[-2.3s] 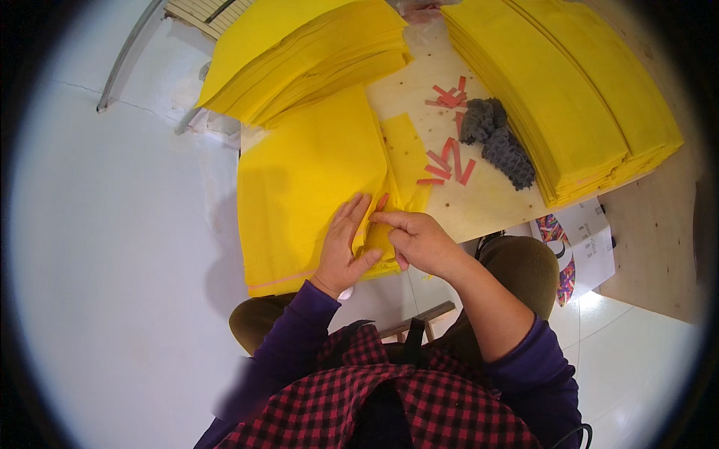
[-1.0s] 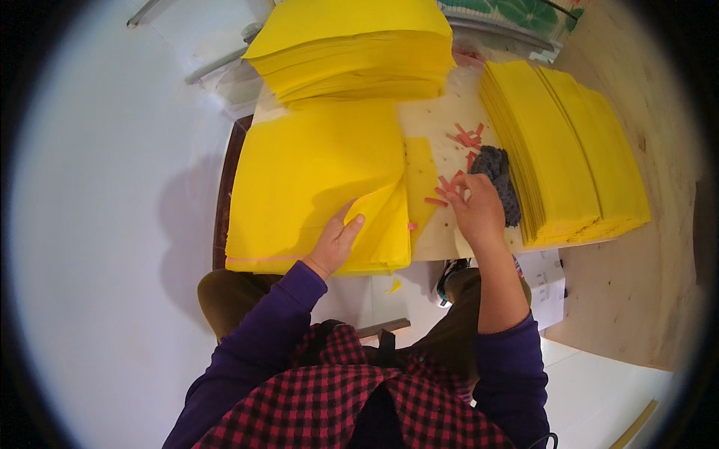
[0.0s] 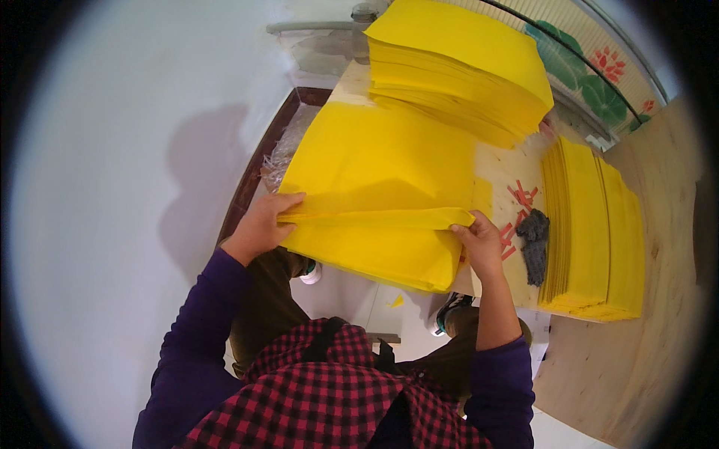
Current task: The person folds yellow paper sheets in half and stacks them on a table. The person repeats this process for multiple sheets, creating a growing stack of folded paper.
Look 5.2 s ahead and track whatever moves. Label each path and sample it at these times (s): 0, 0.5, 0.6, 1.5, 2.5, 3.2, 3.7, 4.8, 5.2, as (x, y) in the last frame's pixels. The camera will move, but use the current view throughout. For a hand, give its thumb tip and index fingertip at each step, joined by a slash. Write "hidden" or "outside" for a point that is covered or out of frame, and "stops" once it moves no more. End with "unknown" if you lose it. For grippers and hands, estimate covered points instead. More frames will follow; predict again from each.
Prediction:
yellow paper sheets with a pink stripe: (382, 185) (372, 177) (370, 177) (376, 168) (379, 178) (378, 182) (379, 179) (371, 179) (371, 179)
left hand: (291, 225)/(301, 197) (281, 194)/(286, 183) (283, 192)/(287, 183) (285, 170)/(288, 168) (291, 191)/(293, 191) (291, 191)/(287, 194) (292, 188)/(291, 188) (290, 175)/(286, 159) (337, 250)/(351, 206)
right hand: (454, 226)/(455, 214) (464, 221)/(466, 212) (465, 221)/(468, 210) (476, 209)/(481, 197) (469, 229)/(473, 245) (464, 232)/(469, 239) (477, 226)/(490, 220) (455, 229)/(482, 209) (351, 254)/(370, 211)

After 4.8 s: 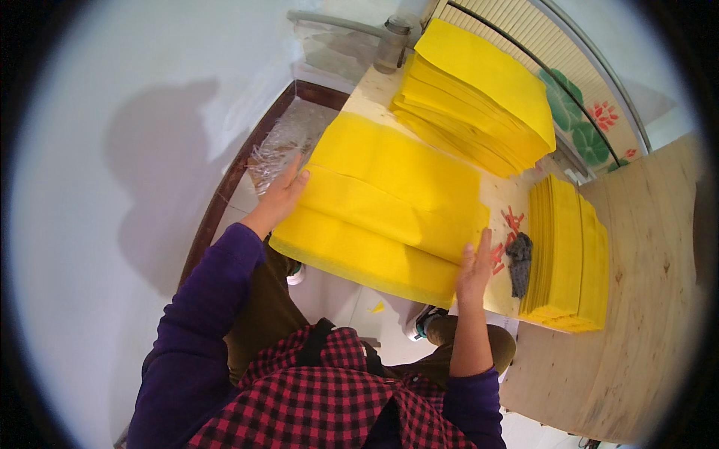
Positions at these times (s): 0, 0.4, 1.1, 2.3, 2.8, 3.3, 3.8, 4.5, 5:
left hand: (308, 174)/(300, 155) (353, 256)/(371, 214) (359, 247)/(367, 208) (369, 210)/(360, 180) (375, 210)/(364, 176) (314, 183)/(301, 154) (348, 212)/(341, 181) (285, 194)/(297, 199) (290, 178)/(297, 181)
right hand: (461, 245)/(483, 229) (363, 261)/(387, 221) (358, 242)/(381, 210) (404, 231)/(428, 209) (407, 227)/(436, 208) (440, 240)/(469, 226) (417, 249)/(442, 226) (466, 262)/(452, 256) (472, 251)/(463, 250)

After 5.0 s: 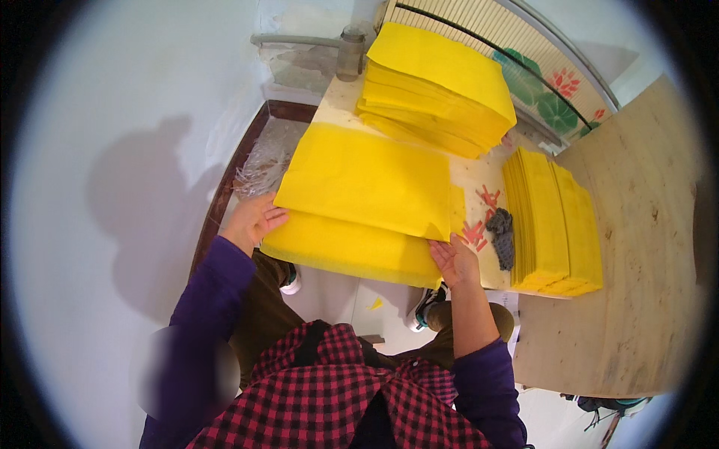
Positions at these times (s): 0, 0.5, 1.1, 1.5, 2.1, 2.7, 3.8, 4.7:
left hand: (272, 191)/(280, 193) (284, 171)/(290, 174) (305, 151)/(308, 146) (303, 155)/(308, 145) (303, 152)/(307, 145) (304, 148)/(307, 144) (295, 172)/(297, 164) (289, 177)/(291, 174)
right hand: (453, 232)/(444, 234) (452, 219)/(453, 217) (450, 192)/(451, 190) (444, 186)/(443, 182) (444, 189)/(445, 180) (443, 184)/(444, 175) (443, 206)/(445, 198) (445, 205)/(446, 200)

